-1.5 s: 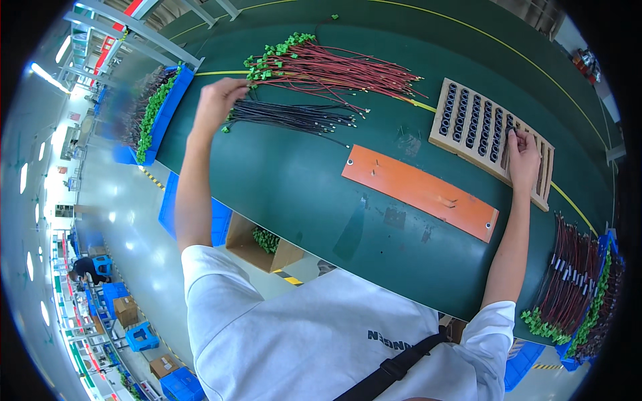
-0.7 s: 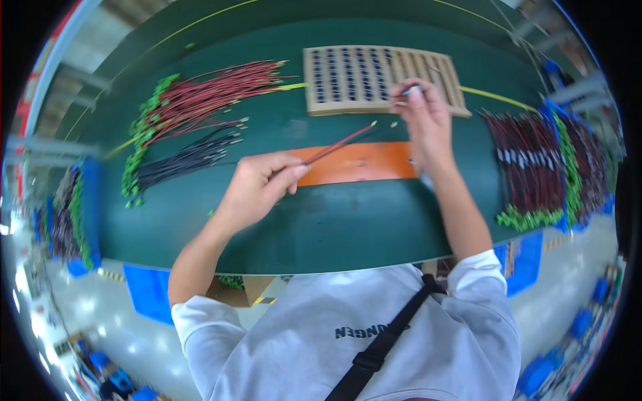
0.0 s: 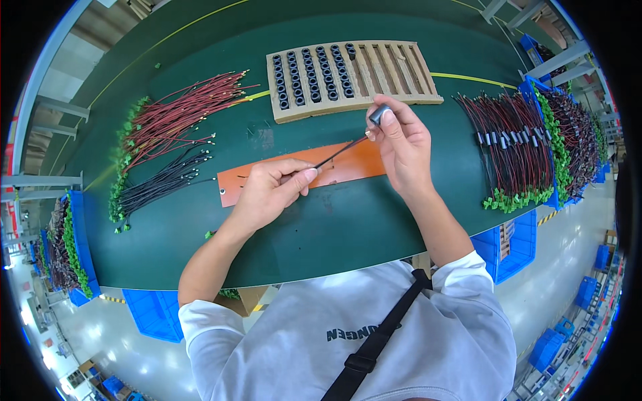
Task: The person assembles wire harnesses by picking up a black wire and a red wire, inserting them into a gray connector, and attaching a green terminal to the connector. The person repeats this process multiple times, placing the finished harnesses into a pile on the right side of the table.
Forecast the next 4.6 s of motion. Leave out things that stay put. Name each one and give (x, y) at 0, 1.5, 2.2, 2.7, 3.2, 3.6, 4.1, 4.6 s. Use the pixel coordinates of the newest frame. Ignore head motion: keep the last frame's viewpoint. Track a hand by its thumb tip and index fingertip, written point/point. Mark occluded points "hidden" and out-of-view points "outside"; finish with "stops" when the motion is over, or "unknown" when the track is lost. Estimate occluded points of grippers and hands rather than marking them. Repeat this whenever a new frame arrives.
red and black wire pair with green terminals: (301, 174) (324, 160) (310, 162) (313, 161) (313, 161) (312, 163) (311, 166) (306, 163)
gray cylindrical connector: (379, 114) (290, 176) (279, 173) (278, 171) (276, 173) (275, 171) (276, 173) (278, 176)
left hand: (311, 173)/(317, 171) (261, 193)/(264, 181) (231, 181)/(224, 160) (233, 184)/(223, 162) (234, 184)/(233, 168) (236, 195)/(236, 181) (242, 196)/(233, 168) (244, 193)/(233, 156)
right hand: (384, 114)/(372, 100) (299, 161)/(282, 167) (287, 163)/(272, 166) (285, 164)/(272, 166) (284, 165)/(271, 168) (282, 168)/(271, 166) (280, 173)/(270, 168) (279, 170)/(272, 173)

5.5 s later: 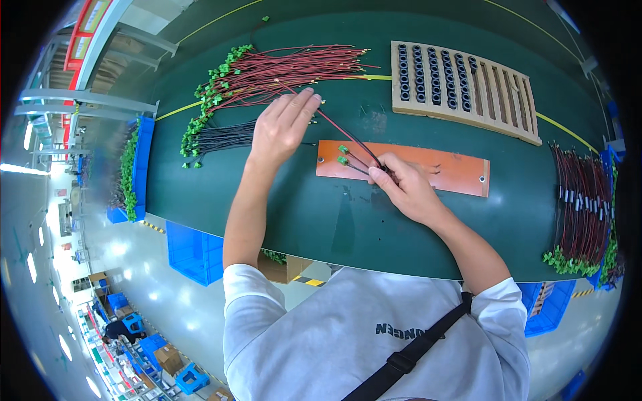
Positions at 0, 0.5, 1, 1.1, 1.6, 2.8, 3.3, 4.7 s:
red and black wire pair with green terminals: (369, 153) (359, 118) (366, 119) (367, 122) (374, 130) (398, 164) (402, 167) (410, 167)
gray cylindrical connector: (382, 172) (386, 166) (388, 163) (387, 163) (383, 166) hidden hidden (399, 165)
left hand: (306, 116)/(317, 95) (326, 154)/(326, 147) (354, 158)/(346, 153) (353, 161)/(345, 157) (365, 176)/(361, 178) (415, 167)/(417, 170) (415, 168)/(418, 172) (395, 171)/(393, 165)
right hand: (374, 171)/(376, 173) (385, 149)/(382, 162) (389, 144)/(384, 155) (390, 143)/(385, 154) (384, 150)/(381, 153) (439, 166)/(436, 156) (439, 161)/(437, 172) (449, 169)/(456, 176)

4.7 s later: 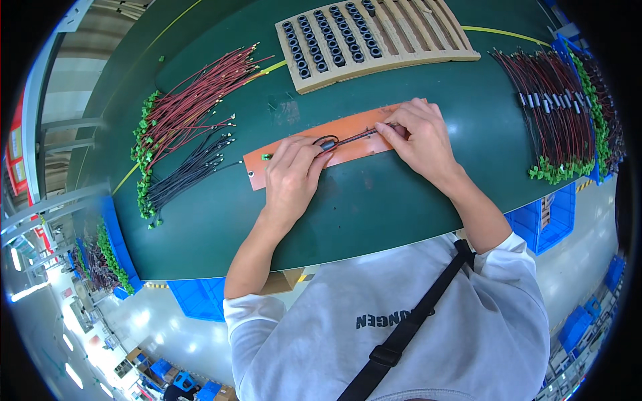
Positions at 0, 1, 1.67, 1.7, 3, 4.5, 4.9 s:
red and black wire pair with green terminals: (339, 142) (363, 134) (364, 135) (364, 135) (400, 113) (355, 139) (353, 139)
gray cylindrical connector: (327, 145) (357, 136) (357, 136) (358, 136) hidden (350, 143) (349, 142)
left hand: (326, 153)/(319, 149) (354, 142)/(351, 117) (358, 143)/(356, 118) (359, 142)/(359, 116) (399, 118)/(400, 118) (352, 151)/(356, 137) (359, 147)/(355, 137)
right hand: (382, 126)/(394, 130) (401, 122)/(412, 125) (411, 118)/(425, 126) (411, 118)/(425, 126) (408, 112)/(419, 119) (397, 90)/(384, 88) (401, 93)/(381, 109)

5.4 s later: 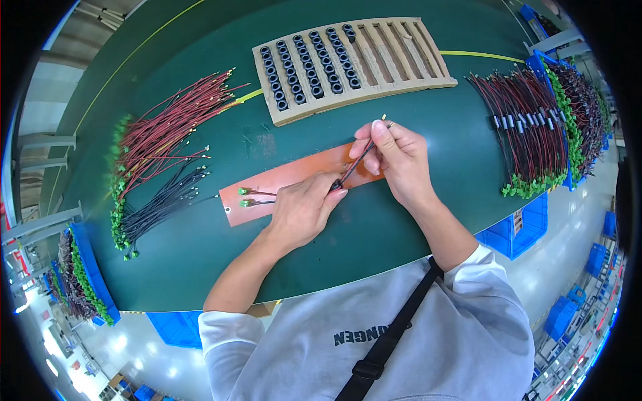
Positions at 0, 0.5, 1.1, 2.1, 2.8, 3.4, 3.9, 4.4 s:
red and black wire pair with green terminals: (339, 181) (336, 179) (327, 174) (335, 180) (332, 175) (378, 191) (545, 139) (551, 132)
gray cylindrical connector: (335, 185) (331, 183) (324, 176) (332, 183) (326, 178) (366, 196) (542, 128) (548, 117)
left hand: (340, 192)/(338, 179) (341, 191)/(338, 169) (334, 182)/(329, 166) (333, 186)/(338, 171) (327, 183)/(330, 164) (353, 210)/(360, 171) outside outside
right hand: (376, 124)/(357, 137) (382, 120)/(358, 128) (385, 125)/(372, 143) (381, 120)/(369, 139) (352, 152)/(347, 159) (379, 190)/(355, 182) (542, 132)/(541, 119) (557, 127)/(552, 120)

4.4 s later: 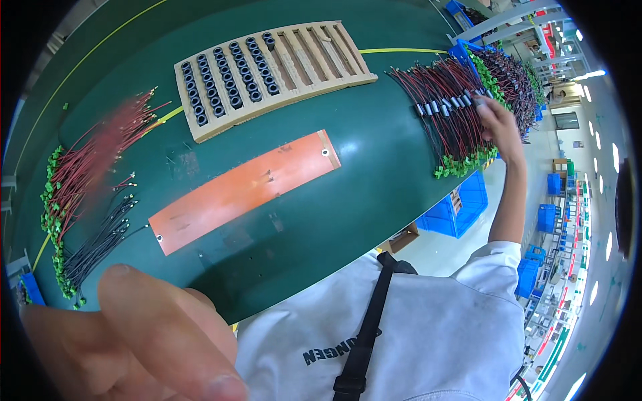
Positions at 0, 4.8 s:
right hand: (487, 106)/(481, 102) (308, 70)/(303, 63)

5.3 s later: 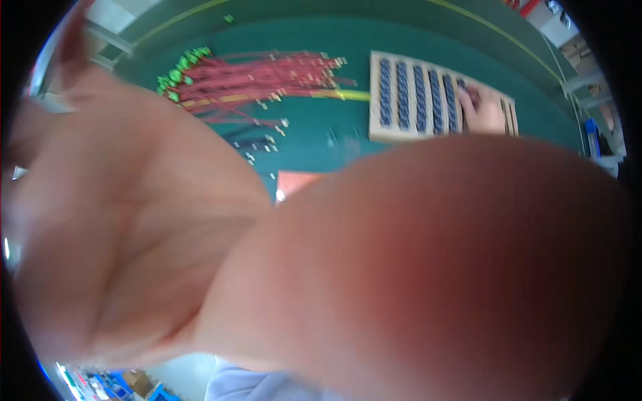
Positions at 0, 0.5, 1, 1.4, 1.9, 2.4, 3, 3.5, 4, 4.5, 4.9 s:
red and black wire pair with green terminals: hidden hidden hidden hidden hidden hidden (222, 105) (160, 92) (188, 163) (139, 150) (89, 129)
left hand: (169, 239)/(132, 74) (353, 244)/(383, 123) (380, 242)/(421, 160) (402, 234)/(435, 187) (423, 211)/(463, 159) unknown
right hand: (445, 84)/(453, 83) (455, 84)/(461, 82) (488, 304)/(403, 310) (504, 291)/(462, 276) (483, 86)/(477, 83) (443, 92)/(454, 92) (447, 84)/(454, 86) (463, 82)/(465, 80) (457, 82)/(458, 76) stops

